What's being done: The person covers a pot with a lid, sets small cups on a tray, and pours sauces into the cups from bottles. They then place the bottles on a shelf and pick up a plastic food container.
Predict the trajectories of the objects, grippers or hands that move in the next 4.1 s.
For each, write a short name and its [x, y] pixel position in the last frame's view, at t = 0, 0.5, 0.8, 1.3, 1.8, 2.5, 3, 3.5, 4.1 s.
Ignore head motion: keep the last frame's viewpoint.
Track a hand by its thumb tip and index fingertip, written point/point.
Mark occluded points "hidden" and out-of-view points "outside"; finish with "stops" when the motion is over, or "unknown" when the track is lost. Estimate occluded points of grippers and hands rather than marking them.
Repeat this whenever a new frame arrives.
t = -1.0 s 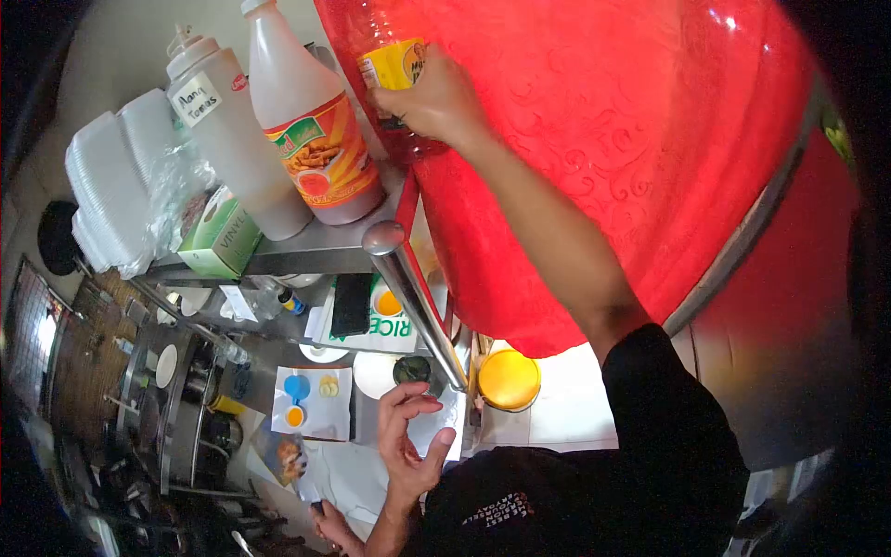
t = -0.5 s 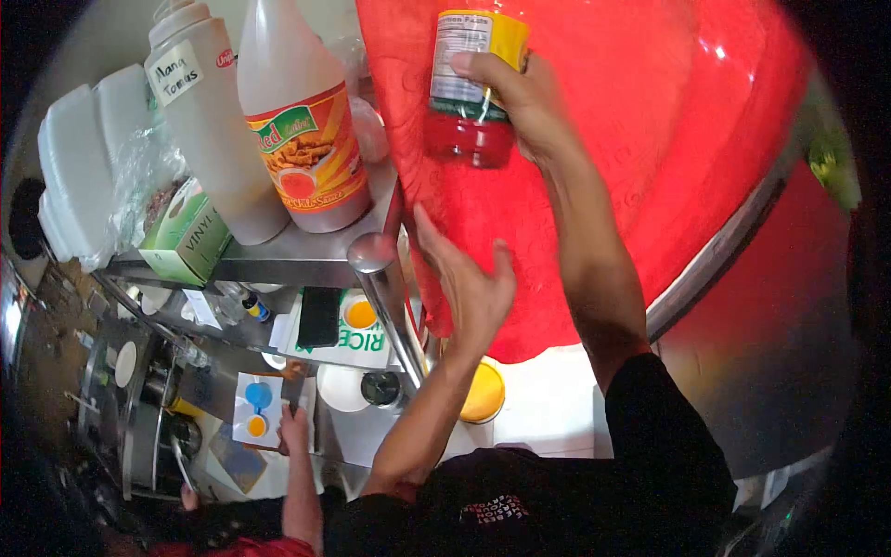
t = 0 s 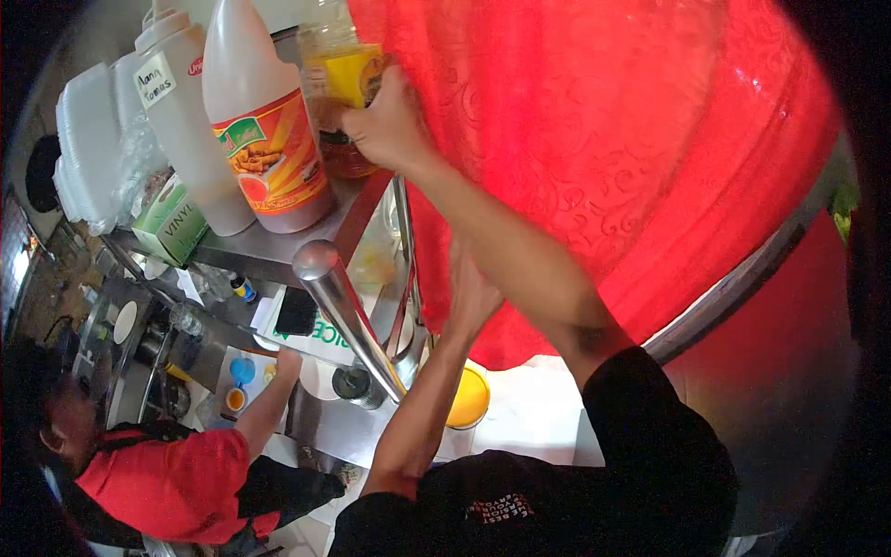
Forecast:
plastic food container with white lid: hidden hidden [743, 539] [743, 539] [740, 532] [735, 541] hidden outside [351, 486]
left hand: [519, 263]/[492, 221] [496, 350]/[460, 313] [503, 445]/[505, 426] [467, 485]/[469, 478] [459, 534]/[451, 533] [469, 545]/[463, 542] [480, 543]/[472, 539] outside/[451, 552] [385, 524]/[339, 507]
right hand: [321, 106]/[360, 68] [367, 170]/[396, 110] [495, 393]/[509, 362] outside [736, 548]/[732, 546] outside/[741, 555] unknown

